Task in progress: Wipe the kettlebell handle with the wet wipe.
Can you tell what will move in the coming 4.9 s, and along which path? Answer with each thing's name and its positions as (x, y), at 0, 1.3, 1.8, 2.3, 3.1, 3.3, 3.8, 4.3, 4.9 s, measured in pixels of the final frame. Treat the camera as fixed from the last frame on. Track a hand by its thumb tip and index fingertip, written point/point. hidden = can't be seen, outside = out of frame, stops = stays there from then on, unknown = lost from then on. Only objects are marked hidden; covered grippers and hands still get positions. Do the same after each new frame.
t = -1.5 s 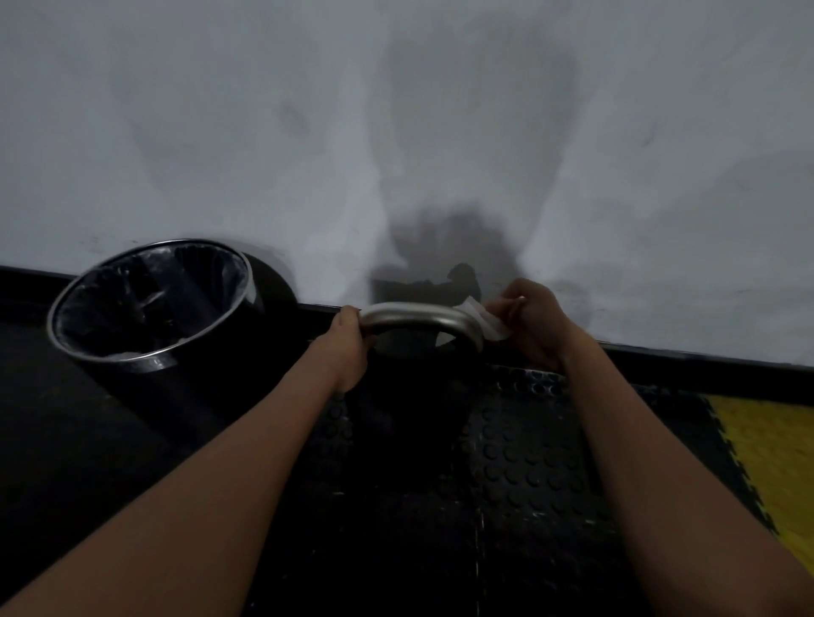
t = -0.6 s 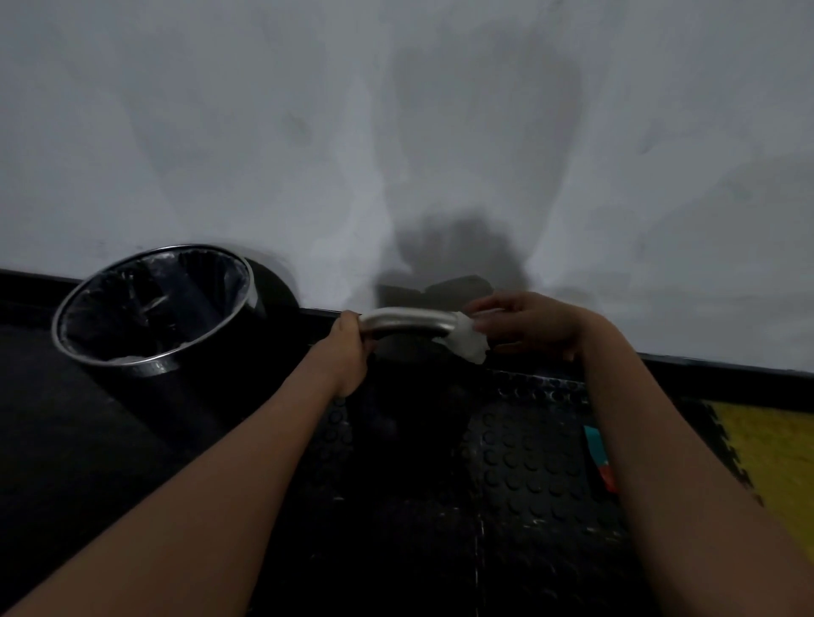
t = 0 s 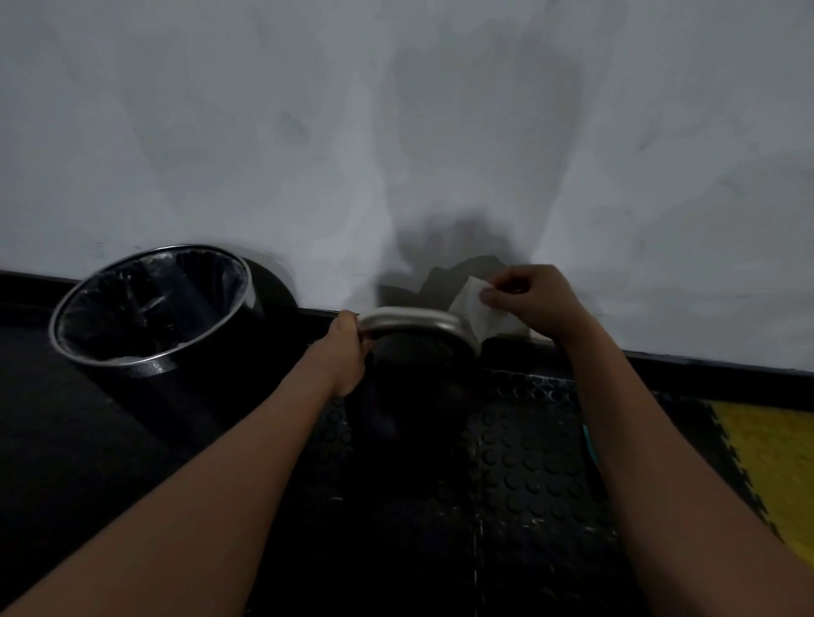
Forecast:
white wet wipe: (481, 313) (459, 318) (462, 320) (443, 313) (442, 337) (442, 342) (434, 324) (445, 318) (453, 321)
right hand: (482, 296)/(488, 291) (471, 312)/(462, 327) (476, 323)/(460, 329) (465, 311)/(449, 321) (465, 333)/(453, 323) (438, 317)/(435, 319) (443, 317)/(443, 315) (468, 311)/(456, 331) (473, 329)/(465, 329)

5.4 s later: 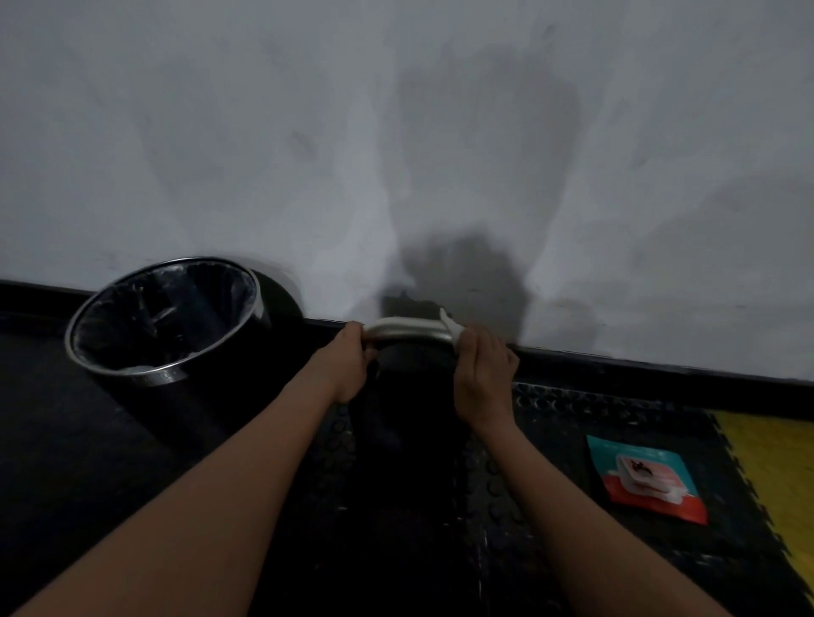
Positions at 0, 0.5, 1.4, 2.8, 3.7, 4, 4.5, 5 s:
white wet wipe: (452, 328) (417, 320) (447, 324) (438, 324) (416, 317) (444, 329) (418, 322) (407, 318)
right hand: (470, 336)/(456, 346) (435, 321)/(434, 332) (465, 327)/(457, 343) (444, 335)/(442, 320) (428, 312)/(430, 315) (462, 328)/(451, 339) (437, 313)/(434, 333) (423, 310)/(425, 327)

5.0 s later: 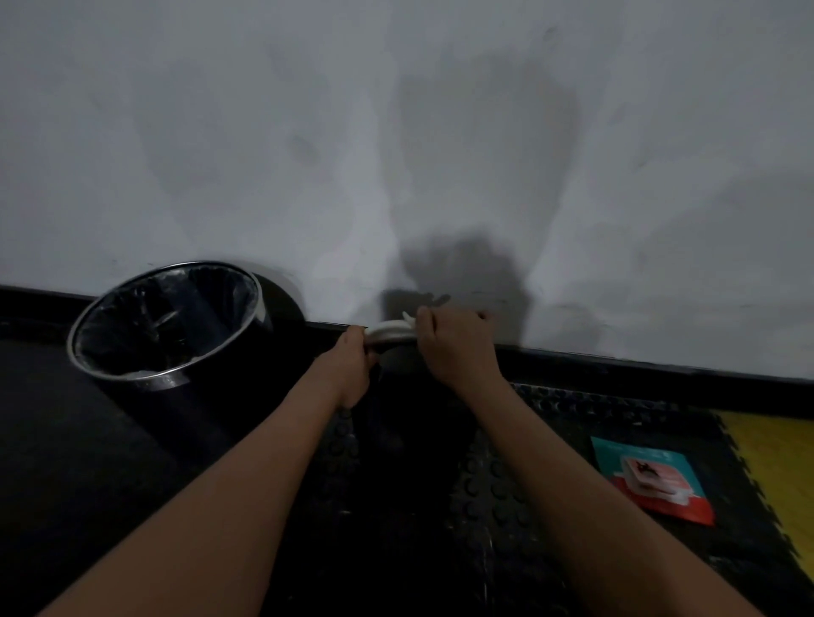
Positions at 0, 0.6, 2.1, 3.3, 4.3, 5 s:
white wet wipe: (410, 321) (413, 322) (406, 330) (406, 338) (410, 338) (436, 337)
right hand: (426, 313)/(428, 329) (433, 324)/(435, 322) (420, 324)/(420, 332) (431, 345)/(411, 313) (424, 346)/(417, 312) (441, 352)/(440, 317)

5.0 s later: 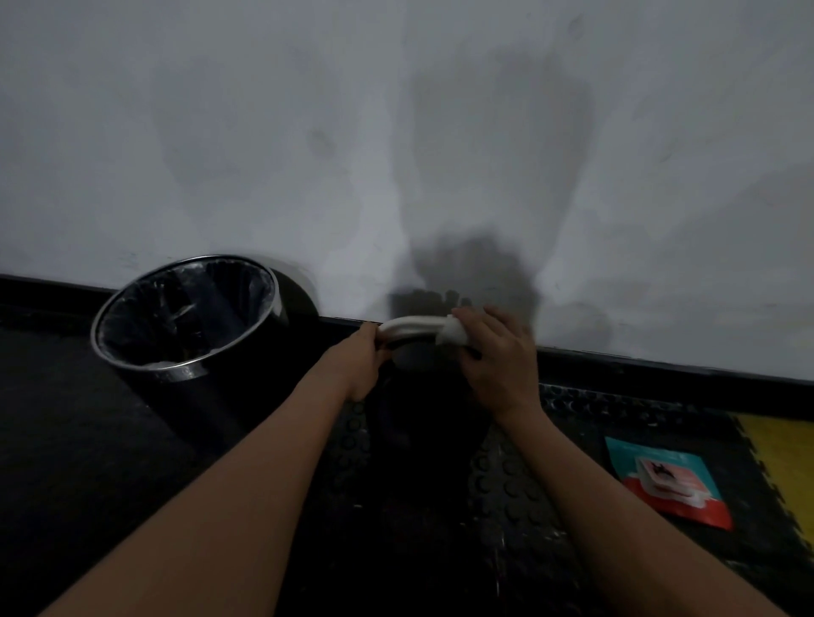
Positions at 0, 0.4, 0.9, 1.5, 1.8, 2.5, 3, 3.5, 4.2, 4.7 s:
white wet wipe: (452, 332) (454, 331) (469, 331) (460, 317) (425, 320) (461, 321) (451, 320) (447, 322) (408, 323) (410, 322)
left hand: (390, 350)/(378, 336) (390, 350)/(378, 338) (389, 350)/(377, 338) (390, 352)/(377, 339) (391, 361)/(382, 342) (402, 362)/(392, 358) (403, 364)/(388, 367) (399, 371)/(380, 369) stops
right hand: (457, 347)/(456, 313) (457, 348)/(456, 314) (467, 350)/(471, 333) (459, 295)/(453, 318) (433, 296)/(436, 325) (468, 318)/(472, 318) (457, 308)/(469, 322) (458, 310)/(459, 331) (415, 311)/(427, 318) (422, 312)/(428, 316)

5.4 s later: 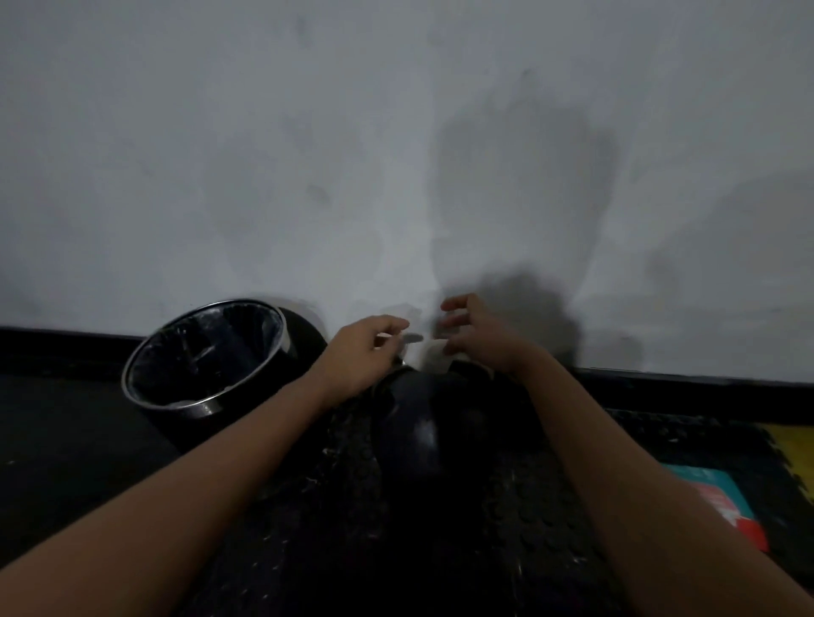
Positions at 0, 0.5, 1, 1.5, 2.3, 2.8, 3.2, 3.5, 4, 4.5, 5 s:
white wet wipe: (426, 354) (442, 351) (451, 342) (415, 349) (415, 354) (430, 347) (395, 359) (433, 352) (439, 350) (413, 345) (383, 354)
left hand: (397, 338)/(406, 325) (435, 360)/(430, 335) (436, 326)/(434, 345) (405, 339)/(405, 357) (401, 354)/(409, 348) (421, 339)/(424, 356) (380, 350)/(389, 370) (423, 357)/(424, 351) (426, 343)/(422, 356) (395, 342)/(399, 358) (372, 357)/(385, 372)
right hand: (448, 350)/(443, 312) (473, 334)/(447, 353) (481, 354)/(473, 356) (485, 353)/(475, 370) (485, 345)/(474, 373) (480, 348)/(476, 373) (485, 344)/(473, 366) (486, 350)/(476, 367) (484, 350)/(475, 367) (482, 346)/(479, 371) (486, 343)/(476, 372)

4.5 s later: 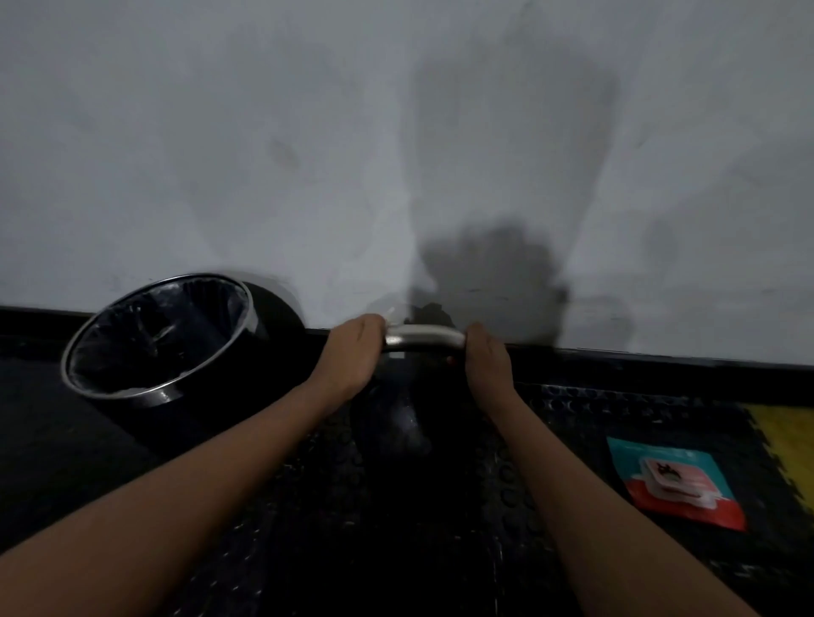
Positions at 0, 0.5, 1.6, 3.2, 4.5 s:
white wet wipe: (392, 326) (359, 335) (400, 328) (375, 349) (373, 340)
left hand: (372, 323)/(376, 340) (347, 338)/(361, 355) (388, 331)/(397, 320) (351, 330)/(360, 330) (349, 328)/(365, 344)

